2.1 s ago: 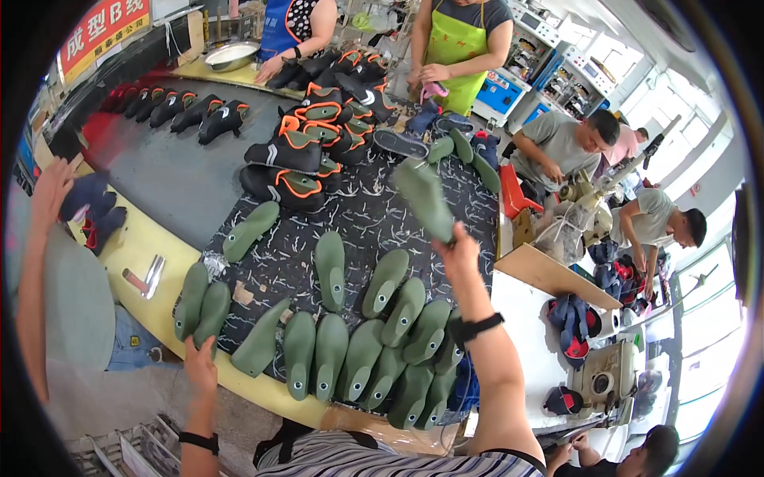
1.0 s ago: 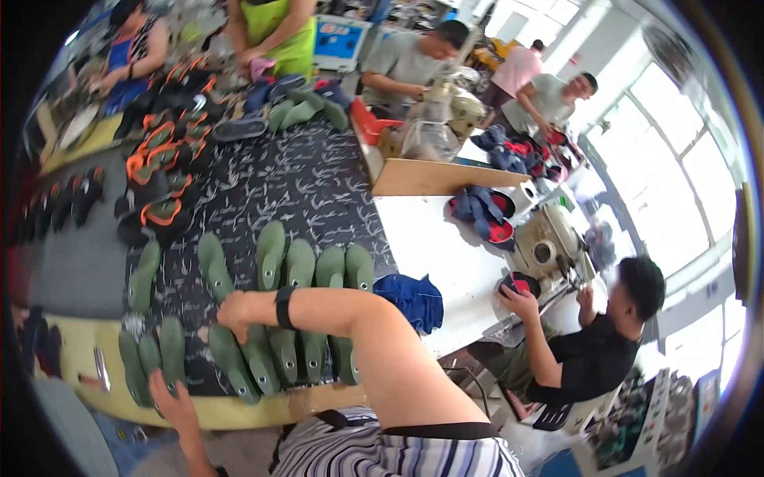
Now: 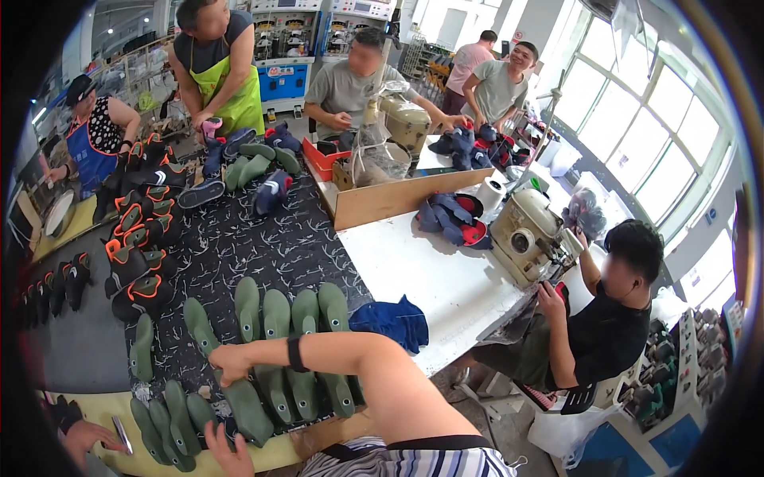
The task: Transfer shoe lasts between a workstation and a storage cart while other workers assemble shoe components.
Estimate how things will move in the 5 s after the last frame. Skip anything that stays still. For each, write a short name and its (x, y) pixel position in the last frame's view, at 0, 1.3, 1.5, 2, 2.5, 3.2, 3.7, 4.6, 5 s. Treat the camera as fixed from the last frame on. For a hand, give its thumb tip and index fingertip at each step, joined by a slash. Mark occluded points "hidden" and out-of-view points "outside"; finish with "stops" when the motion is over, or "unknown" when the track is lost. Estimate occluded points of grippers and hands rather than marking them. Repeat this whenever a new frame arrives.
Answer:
green shoe last: (204, 419) (211, 433) stops
green shoe last: (247, 409) (197, 209) stops
green shoe last: (247, 308) (247, 308) (247, 308) (247, 308) (243, 310) (198, 320) (209, 388) (213, 403) (213, 403)
green shoe last: (276, 315) (276, 315) (276, 315) (276, 315) (274, 331) (224, 335) (245, 397) (270, 402) (218, 204)
left hand: (234, 437)/(216, 425) (269, 430)/(243, 409) (266, 429)/(241, 410) (264, 408)/(237, 392) (299, 394)/(282, 378) (201, 379)/(185, 369) (240, 422)/(214, 408) (265, 436)/(234, 423) (260, 419)/(228, 404)
right hand: (230, 390)/(222, 373) (221, 238)/(218, 255) (221, 325)/(221, 316) (333, 325)/(330, 302) (256, 341)/(248, 307) (201, 357)/(196, 335) (227, 420)/(220, 412) (245, 382)/(258, 376) (262, 263)/(261, 268)

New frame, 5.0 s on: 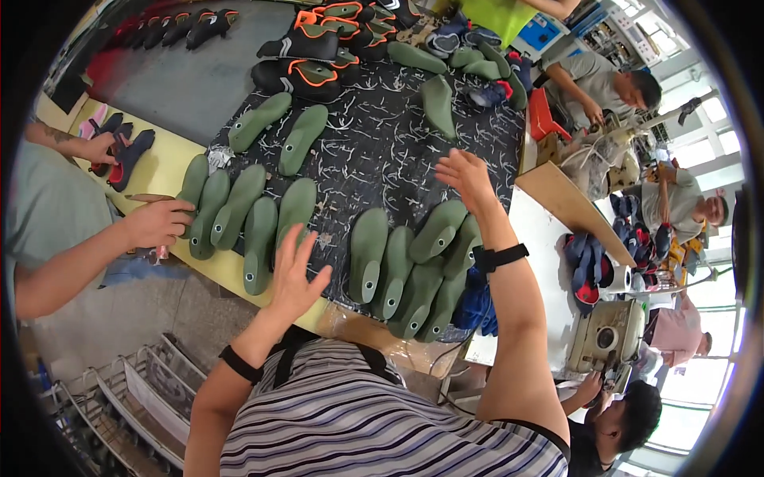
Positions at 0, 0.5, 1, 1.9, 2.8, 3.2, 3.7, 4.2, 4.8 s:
green shoe last: (368, 253) (354, 232) (317, 235) (318, 233) (313, 252) stops
green shoe last: (395, 272) (389, 276) (385, 277) (486, 91) hidden hidden hidden hidden hidden
green shoe last: (418, 298) (418, 298) (418, 298) (418, 298) (418, 298) (418, 298) (418, 298) (418, 298) (396, 270)
green shoe last: (444, 305) (444, 305) (444, 305) (444, 305) (444, 305) (444, 305) (444, 305) (444, 305) (421, 309)
green shoe last: (438, 230) (438, 230) (438, 230) (438, 230) (376, 199) (359, 227) (347, 253) (346, 261) (346, 261)
green shoe last: (463, 246) (463, 246) (463, 246) (463, 246) (393, 256) (404, 236) (459, 90) stops
left hand: (326, 273)/(312, 236) (356, 273)/(364, 260) (297, 269)/(308, 260) (306, 273)/(318, 263) (372, 241)/(378, 230) (346, 281)/(359, 257) (338, 313)/(337, 281) (336, 328)/(338, 297) (394, 315)/(398, 304)
right hand: (458, 153)/(448, 155) (381, 251)/(379, 229) (377, 254)/(372, 229) (459, 151)/(450, 152) (391, 217)/(399, 216) (434, 206)/(434, 212) (450, 139)/(444, 140) (459, 266)/(458, 254) (430, 272)/(436, 271)

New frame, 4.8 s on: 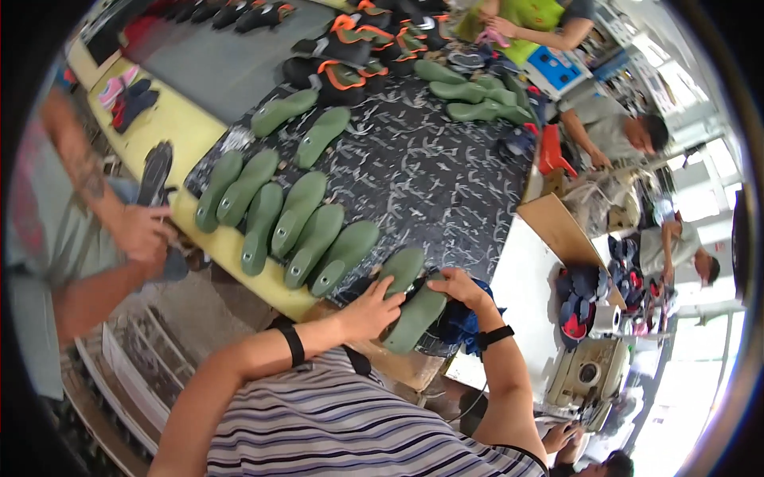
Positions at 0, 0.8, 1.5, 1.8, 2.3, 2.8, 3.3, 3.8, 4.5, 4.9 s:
green shoe last: (260, 227) (260, 227) (260, 227) (260, 227) (260, 227) (260, 227) (260, 227) (260, 227) (260, 227) (269, 202)
green shoe last: (399, 274) (385, 266) (387, 277) (383, 268) (388, 260) (382, 269) stops
green shoe last: (417, 317) (482, 198) (475, 67) (466, 39) hidden hidden hidden hidden hidden hidden
blue cloth: (461, 320) (461, 320) (461, 320) (461, 320) (480, 313) (462, 336) (483, 330) (472, 329) stops
left hand: (389, 319)/(395, 309) (367, 309)/(368, 303) (357, 325)/(379, 308) (371, 329)/(380, 314) (369, 303)/(374, 297) (458, 306)/(464, 321) (470, 361)/(469, 367) (276, 349)/(290, 333) (254, 281)/(238, 248) (259, 238)/(243, 220)
right hand: (431, 284)/(437, 285) (500, 226)/(494, 226) (479, 92)/(477, 91) (405, 118)/(399, 118) (449, 331)/(474, 308) (464, 350)/(482, 335) (498, 319)/(508, 315) (457, 327)/(483, 319) (450, 321)/(475, 315) unknown

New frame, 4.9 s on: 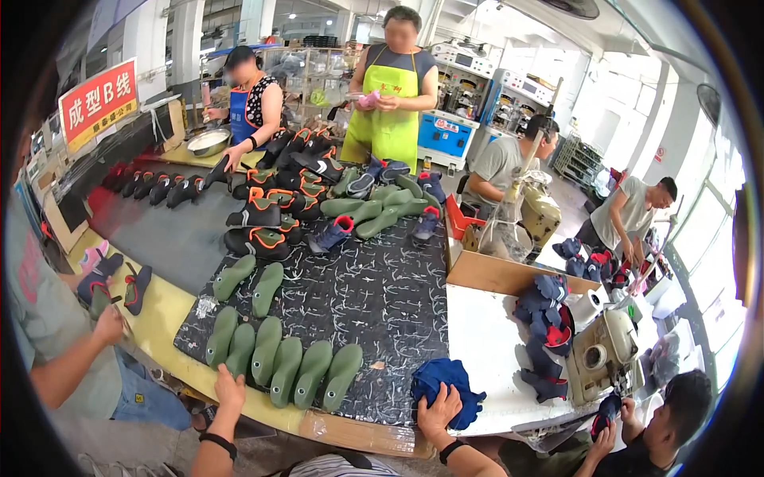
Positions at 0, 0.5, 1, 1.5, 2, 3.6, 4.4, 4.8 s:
green shoe last: (240, 351) (217, 328) stops
green shoe last: (285, 370) (285, 370) (286, 361) (264, 345) (250, 354) stops
green shoe last: (341, 376) (341, 376) (341, 376) (341, 376) (340, 363) (299, 362) stops
green shoe last: (266, 349) (266, 349) (265, 342) (242, 335) (229, 345) stops
green shoe last: (313, 373) (313, 373) (313, 373) (313, 373) (312, 360) (273, 356) stops
blue cloth: (443, 383) (444, 383) (446, 386) (442, 385) (461, 375) stops
left hand: (240, 379)/(224, 368) (247, 355)/(223, 344) (290, 386)/(271, 371) (256, 366)/(240, 362) (327, 386)/(322, 380) (303, 446)/(318, 428) unknown

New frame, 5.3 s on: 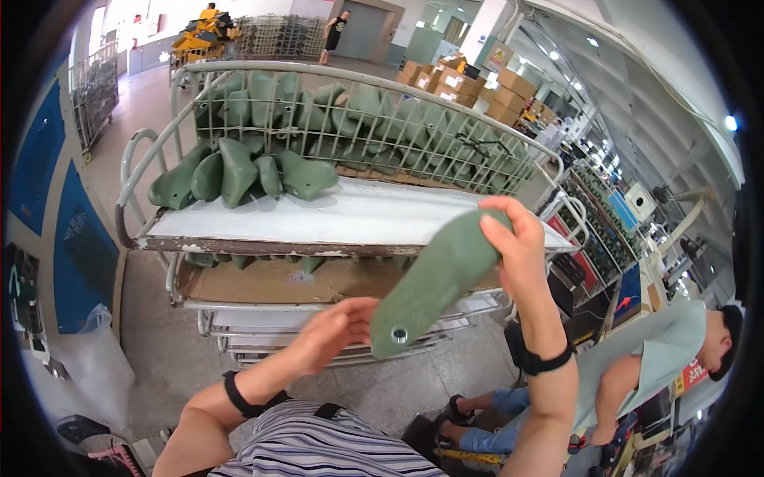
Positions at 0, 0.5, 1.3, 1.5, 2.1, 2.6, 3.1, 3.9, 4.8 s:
green shoe last: (439, 279) (344, 350) (318, 366) (334, 370) outside outside outside hidden hidden
green shoe last: (236, 171) (236, 171) (363, 197) (491, 365) outside hidden hidden hidden hidden
left hand: (344, 313)/(376, 305) (322, 387)/(339, 334) (287, 374)/(307, 364) (311, 304)/(324, 309) (415, 467)/(413, 461) outside outside outside (301, 372)/(313, 357)
right hand: (483, 219)/(480, 207) (353, 174)/(356, 166) (397, 192)/(395, 182) (515, 368)/(513, 346) outside unknown

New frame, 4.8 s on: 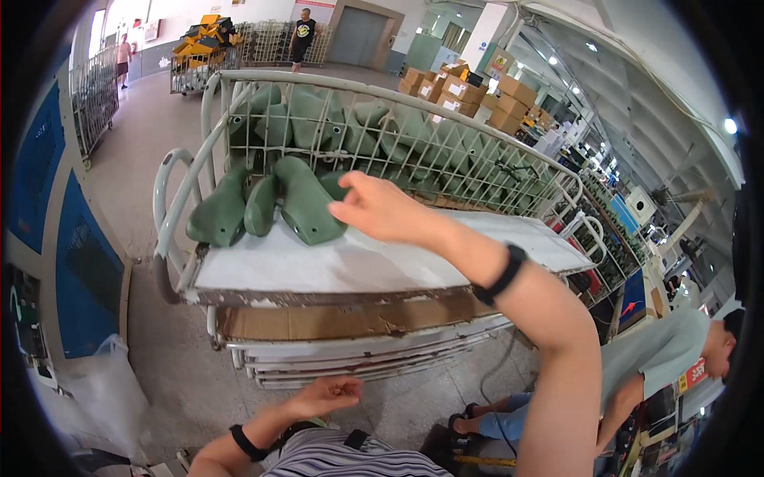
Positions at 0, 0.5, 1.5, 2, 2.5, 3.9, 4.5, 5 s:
green shoe last: (307, 202) (338, 219) (447, 443) (451, 472) outside hidden hidden hidden
green shoe last: (338, 185) (343, 188) (350, 193) (385, 159) (551, 393) outside hidden hidden
left hand: (354, 402)/(362, 385) (272, 443)/(280, 402) (317, 211)/(327, 187) (390, 135)/(398, 134) (569, 373)/(567, 352) outside outside outside
right hand: (336, 208)/(347, 191) (305, 198)/(307, 179) (463, 438)/(460, 436) (465, 463)/(462, 467) outside outside outside outside

